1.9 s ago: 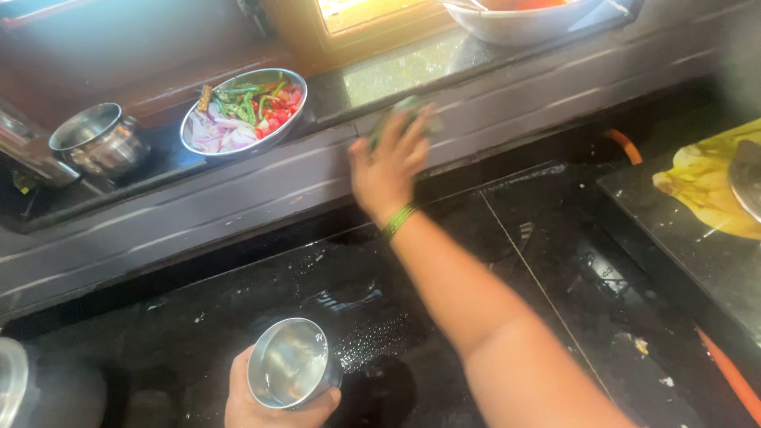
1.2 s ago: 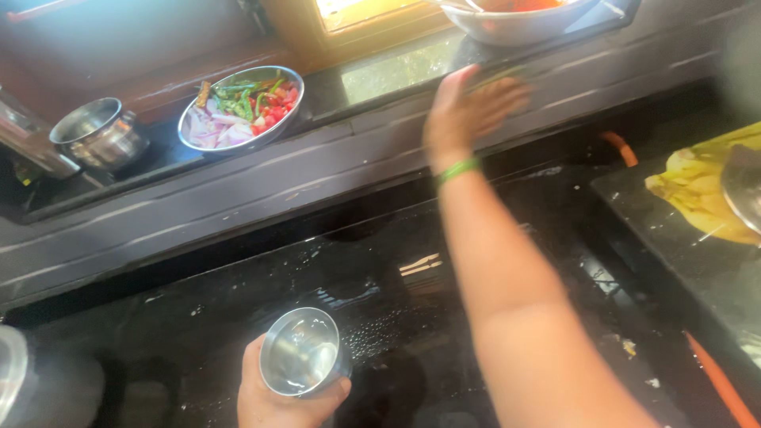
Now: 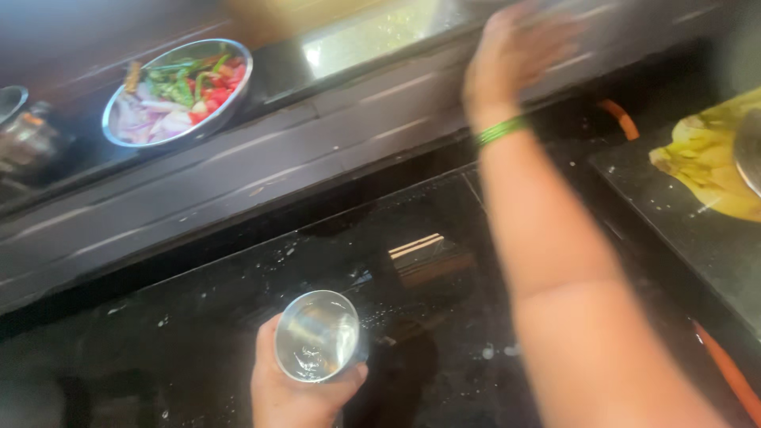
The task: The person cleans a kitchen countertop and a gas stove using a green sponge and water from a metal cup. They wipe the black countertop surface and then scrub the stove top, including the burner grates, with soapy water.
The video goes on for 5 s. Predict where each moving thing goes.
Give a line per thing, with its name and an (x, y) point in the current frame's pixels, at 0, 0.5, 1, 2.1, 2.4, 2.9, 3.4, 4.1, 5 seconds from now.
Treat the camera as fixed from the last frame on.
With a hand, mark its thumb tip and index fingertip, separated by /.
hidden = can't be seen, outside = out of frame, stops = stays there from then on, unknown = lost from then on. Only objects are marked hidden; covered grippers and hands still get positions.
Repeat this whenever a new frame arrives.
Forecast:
steel tumbler: (321, 339) (285, 388) outside outside outside outside outside outside outside
green sponge: (537, 26) (393, 124) (186, 177) (30, 306) (195, 248) (495, 139) (284, 318) (307, 239) (556, 210)
left hand: (363, 365)/(310, 310) (333, 412)/(273, 357) outside outside outside outside/(210, 406) outside outside outside
right hand: (517, 1)/(575, 9) (350, 143)/(411, 113) (186, 250)/(174, 181) (67, 327)/(63, 317) (218, 267)/(209, 260) (483, 154)/(497, 133) (294, 331)/(286, 310) (277, 282)/(291, 245) (528, 219)/(578, 196)

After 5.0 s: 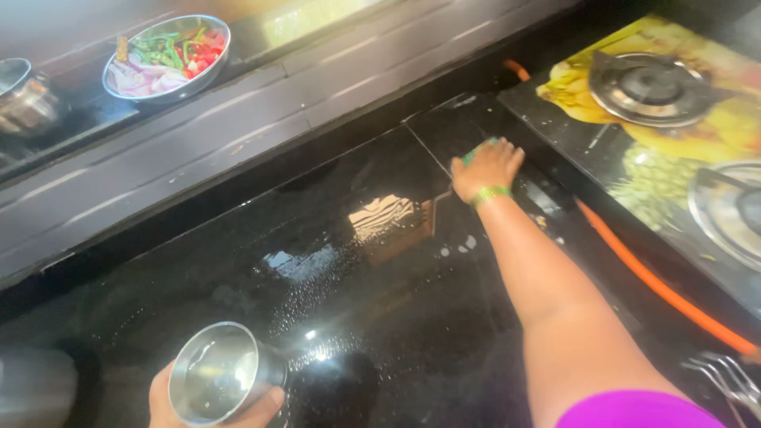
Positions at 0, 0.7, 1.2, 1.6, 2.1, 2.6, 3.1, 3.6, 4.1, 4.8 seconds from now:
steel tumbler: (222, 374) outside outside outside outside outside outside outside outside outside
green sponge: (478, 153) (346, 283) (313, 287) (485, 313) (558, 326) (470, 381) (437, 427) (635, 291) hidden hidden
left hand: (276, 390)/(251, 349) outside outside outside outside outside outside outside outside outside
right hand: (458, 162)/(493, 141) (348, 313)/(343, 286) (319, 322)/(318, 296) (443, 355)/(457, 327) (532, 352)/(531, 316) (479, 412)/(469, 401) outside (650, 304)/(632, 290) (573, 280)/(578, 263) outside

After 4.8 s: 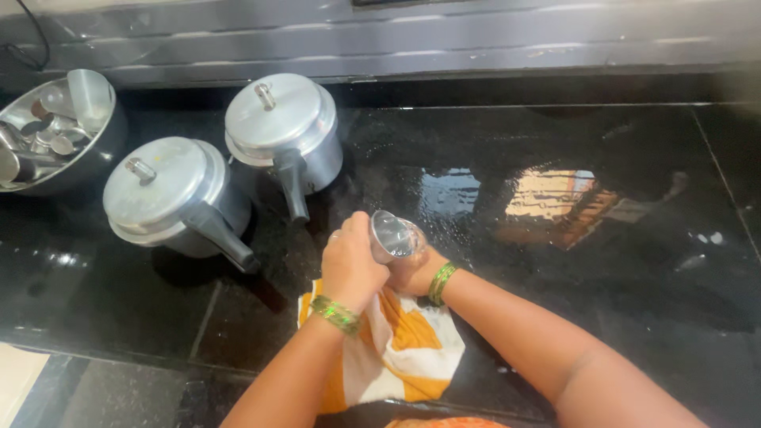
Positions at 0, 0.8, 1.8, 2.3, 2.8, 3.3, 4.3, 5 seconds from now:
steel tumbler: (390, 237) (370, 210) (385, 179) (416, 171) (384, 172) (392, 174) (426, 146) (470, 169)
left hand: (375, 259)/(368, 231) (382, 233)/(358, 205) (399, 199)/(371, 174) (406, 195)/(401, 164) (400, 191)/(371, 165) (404, 196)/(378, 165) (434, 171)/(409, 138) (492, 189)/(460, 156)
right hand: (383, 267)/(372, 251) (387, 155)/(393, 138) (390, 109)/(378, 90) (445, 161)/(438, 162) (431, 68)/(416, 31) (389, 97)/(362, 85) (524, 79)/(529, 70) outside

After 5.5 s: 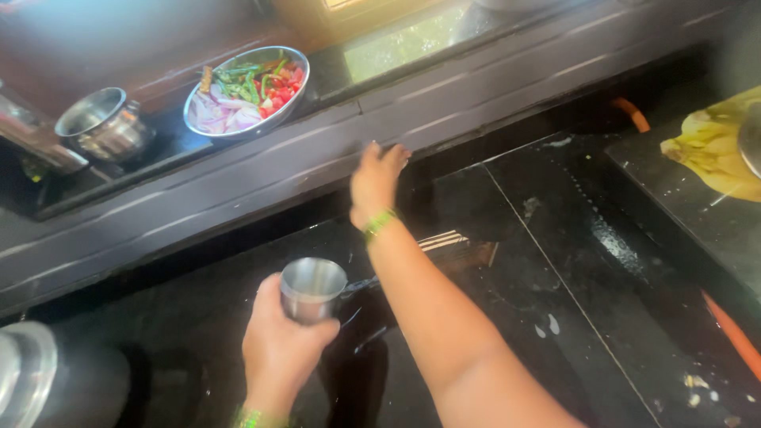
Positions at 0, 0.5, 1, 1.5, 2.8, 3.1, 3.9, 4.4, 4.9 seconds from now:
steel tumbler: (312, 289) (374, 182) (290, 321) outside outside outside outside outside outside
left hand: (330, 318)/(286, 274) (371, 222)/(337, 172) (329, 349)/(273, 310) outside outside outside outside outside outside
right hand: (375, 145)/(400, 149) (417, 124)/(430, 123) (613, 24)/(620, 59) (340, 155)/(331, 181) (370, 275)/(410, 247) outside/(204, 407) outside/(301, 422) outside (599, 420)/(634, 371)

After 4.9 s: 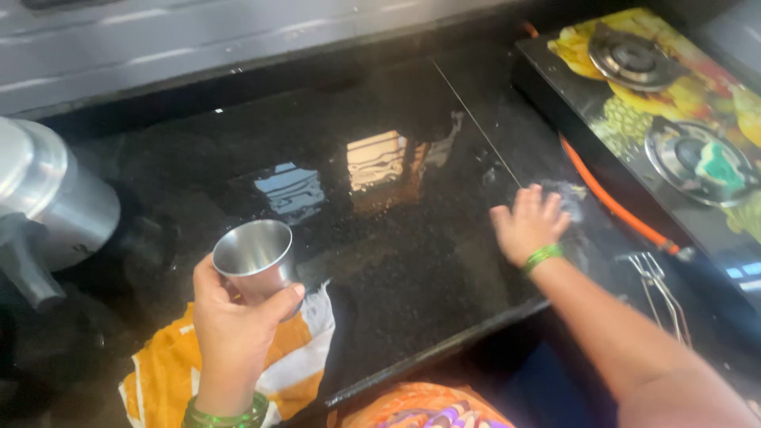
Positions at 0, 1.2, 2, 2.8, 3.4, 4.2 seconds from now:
steel tumbler: (257, 260) (292, 178) (338, 196) (618, 255) outside hidden
left hand: (300, 290)/(241, 248) (315, 222)/(268, 190) (341, 244)/(301, 198) (588, 293)/(578, 216) (541, 247)/(525, 207) (464, 222)/(441, 191)
right hand: (477, 218)/(498, 185) (402, 61)/(439, 56) (407, 210)/(436, 175) (616, 289)/(628, 282) outside (735, 228)/outside

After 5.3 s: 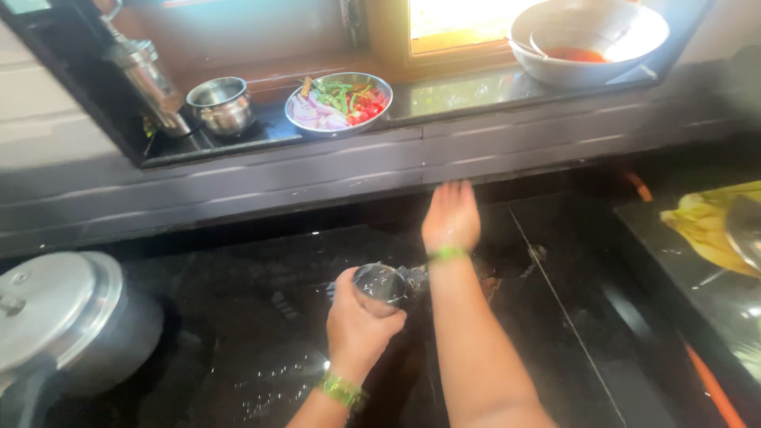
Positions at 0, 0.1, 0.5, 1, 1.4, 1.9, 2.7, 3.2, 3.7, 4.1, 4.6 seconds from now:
tall steel mug with handle: (378, 290) (369, 289) (357, 297) (369, 298) (378, 287) (405, 272) (375, 270) (375, 279) (369, 288) (357, 297) (380, 277)
left hand: (398, 315)/(357, 271) (395, 311)/(350, 272) (390, 310)/(343, 274) (402, 313)/(357, 273) (411, 304)/(364, 263) (405, 299)/(388, 255) (404, 287)/(356, 249) (405, 296)/(356, 257) (400, 305)/(352, 263) (390, 315)/(338, 273) (378, 300)/(361, 266)
right hand: (465, 190)/(459, 181) (425, 143)/(447, 131) (501, 101)/(542, 105) (589, 134)/(625, 119) (480, 140)/(492, 170) (440, 239)/(438, 242) (631, 82)/(654, 83) (521, 137)/(533, 158) (687, 106)/(671, 131) (506, 172)/(480, 185) (422, 226)/(405, 232)

